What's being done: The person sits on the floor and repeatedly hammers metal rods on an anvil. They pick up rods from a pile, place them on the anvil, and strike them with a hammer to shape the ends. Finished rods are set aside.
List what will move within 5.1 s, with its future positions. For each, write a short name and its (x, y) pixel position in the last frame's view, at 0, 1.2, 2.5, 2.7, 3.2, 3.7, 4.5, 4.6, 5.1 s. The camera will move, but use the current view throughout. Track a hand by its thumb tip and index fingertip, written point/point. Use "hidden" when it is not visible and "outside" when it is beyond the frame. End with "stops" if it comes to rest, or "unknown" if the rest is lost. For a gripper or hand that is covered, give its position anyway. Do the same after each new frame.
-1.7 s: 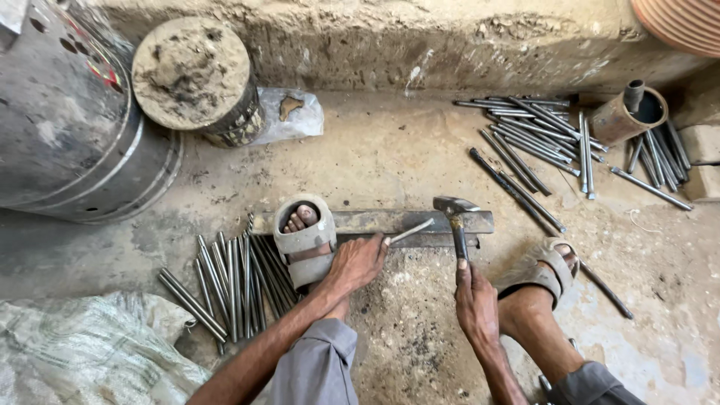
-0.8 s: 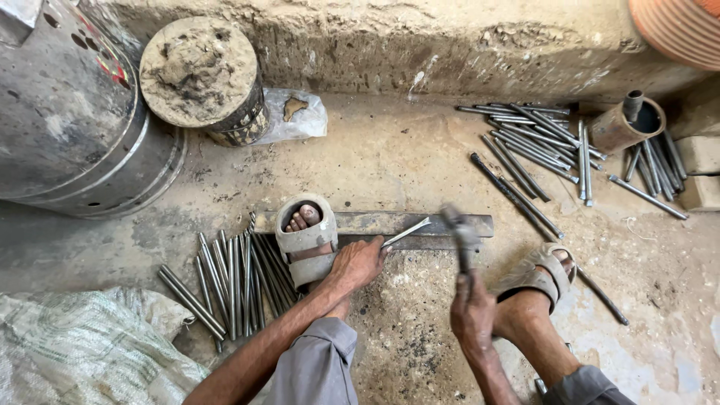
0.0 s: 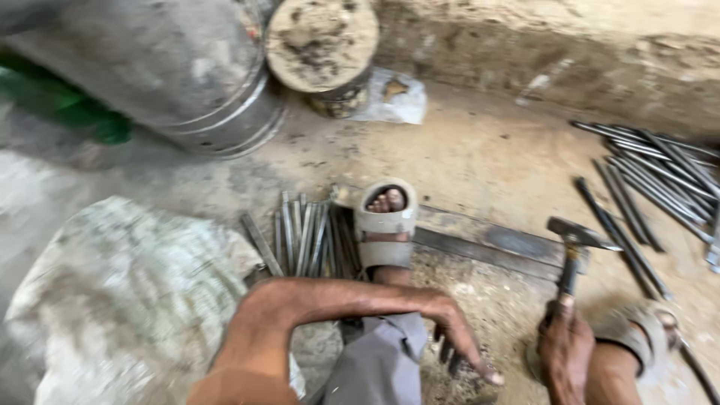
hammer: (570, 268) (509, 271) (498, 273) (499, 272) (489, 273) (487, 274) (533, 277) (532, 277) (539, 276)
steel rod: hidden hidden (313, 230) (345, 222) (434, 229) (423, 233) (477, 251) (486, 252) (470, 247)
left hand: (489, 374)/(469, 371) (340, 279)/(316, 265) (308, 219)/(302, 218) (323, 211)/(337, 216) (393, 221)/(414, 224) (378, 216)/(401, 226) (469, 279)/(466, 272) (458, 275)/(467, 260) (432, 258)/(441, 246)
right hand: (562, 301)/(544, 313) (511, 304)/(499, 318) (498, 304)/(487, 317) (496, 306)/(485, 318) (491, 306)/(477, 314) (486, 305)/(473, 318) (526, 308)/(509, 322) (526, 307)/(508, 322) (535, 308)/(518, 319)

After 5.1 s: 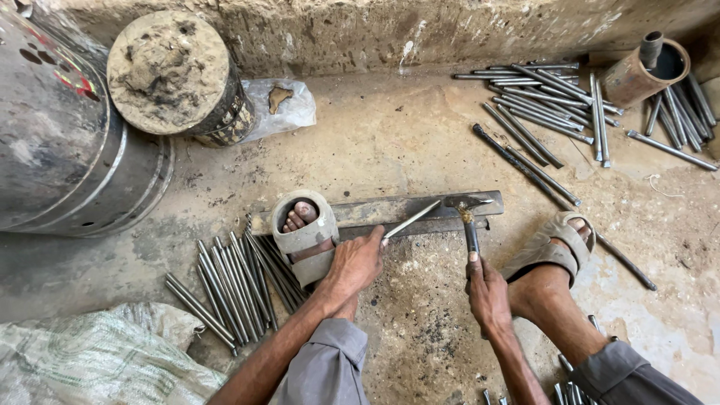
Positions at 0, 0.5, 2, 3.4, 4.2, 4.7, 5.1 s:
hammer: (470, 228) (466, 228) (537, 194) (478, 225) (506, 199) (548, 188) (488, 212)
right hand: (476, 260)/(466, 274) (473, 255)/(471, 271) (522, 246)/(512, 230) (483, 254)/(475, 272) (509, 250)/(495, 267) (527, 243)/(512, 245) (488, 242)/(484, 250)

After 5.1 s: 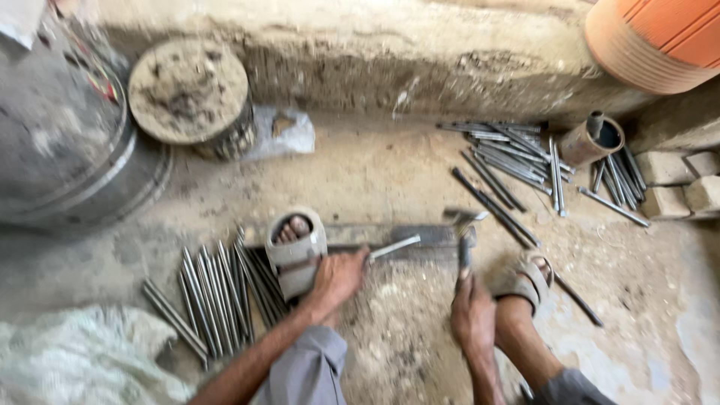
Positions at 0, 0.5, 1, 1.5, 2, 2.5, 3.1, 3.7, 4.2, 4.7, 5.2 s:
hammer: (465, 242) (458, 254) (448, 257) (448, 258) (446, 253) (454, 261) (444, 248) (466, 236) (453, 243) (443, 248) (459, 252)
right hand: (463, 268)/(459, 277) (456, 275)/(454, 281) (450, 287)/(448, 299) (452, 285)/(448, 301) (454, 283)/(448, 297) (454, 285)/(453, 294) (456, 277)/(452, 293) (468, 274)/(459, 290) (466, 277)/(460, 296) (457, 278)/(452, 296) (468, 275)/(460, 297)

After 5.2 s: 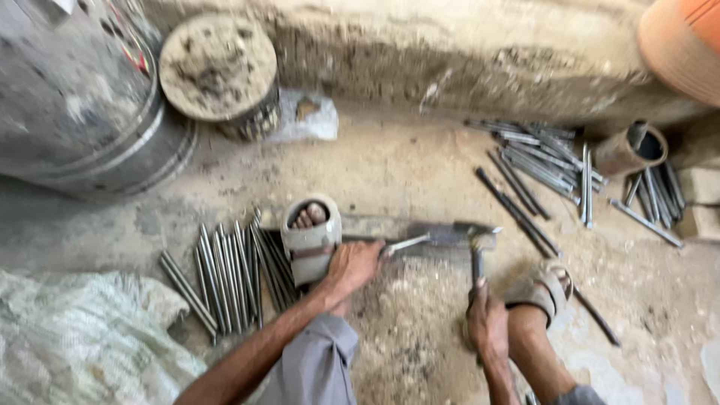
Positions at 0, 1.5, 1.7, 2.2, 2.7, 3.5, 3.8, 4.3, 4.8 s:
hammer: (476, 254) (452, 265) (454, 261) (449, 256) (466, 251) (467, 251) (452, 255) (453, 248) (454, 259)
left hand: (385, 251)/(379, 248) (383, 254)/(376, 254) (381, 253)/(372, 250) (384, 253)/(375, 249) (382, 256)/(374, 251) (383, 254)/(376, 248) (381, 252)/(374, 249) (381, 252)/(375, 248) (387, 262)/(380, 265)
right hand: (483, 279)/(472, 300) (456, 293)/(442, 307) (461, 291)/(451, 303) (458, 282)/(456, 290) (467, 286)/(468, 280) (476, 283)/(474, 293) (456, 281)/(458, 294) (457, 274)/(461, 285) (453, 284)/(445, 297)

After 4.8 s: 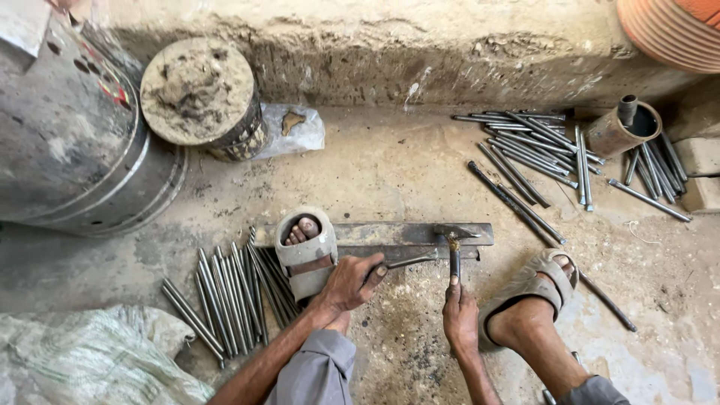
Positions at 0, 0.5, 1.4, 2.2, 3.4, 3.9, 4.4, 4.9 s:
hammer: (454, 256) (452, 256) (452, 258) (462, 253) (469, 249) (461, 252) (480, 251) (474, 241)
steel rod: (401, 263) (383, 269) (401, 264) (400, 253) (397, 247) stops
left hand: (384, 268)/(378, 271) (373, 274)/(369, 279) (387, 270)/(379, 274) (385, 265)/(376, 258) (382, 260)/(378, 252) (383, 262)/(379, 257) (384, 261)/(380, 248) (384, 260)/(378, 254)
right hand: (456, 282)/(450, 297) (454, 283)/(446, 293) (454, 284)/(444, 295) (469, 280)/(458, 302) (474, 280)/(475, 283) (470, 284)/(471, 291) (478, 283)/(471, 298) (484, 278)/(478, 294)

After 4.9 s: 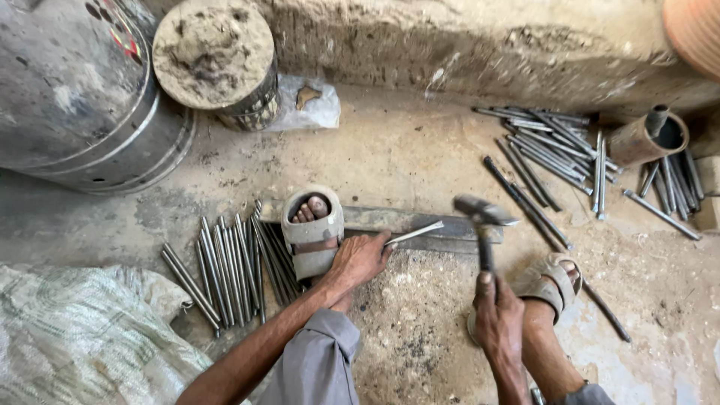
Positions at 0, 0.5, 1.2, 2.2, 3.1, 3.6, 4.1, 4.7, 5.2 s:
hammer: (484, 239) (498, 236) (495, 241) (469, 247) (450, 251) (452, 252) (465, 251) (492, 255) (482, 256)
steel rod: (407, 236) (407, 237) (411, 249) (445, 383) stops
steel rod: hidden hidden hidden hidden (260, 245) (255, 251) (376, 245) (429, 253) (412, 242)
left hand: (389, 248)/(383, 242) (390, 248)/(384, 243) (392, 258)/(385, 256) (265, 253)/(261, 253) (280, 261)/(257, 262) (263, 259)/(249, 252) (387, 243)/(403, 243) (407, 274)/(416, 256) (398, 252)/(399, 260)
right hand: (490, 277)/(481, 291) (498, 276)/(489, 290) (490, 275)/(478, 292) (470, 280)/(461, 297) (450, 280)/(446, 299) (454, 284)/(447, 299) (466, 282)/(458, 297) (490, 286)/(480, 295) (480, 283)/(472, 299)

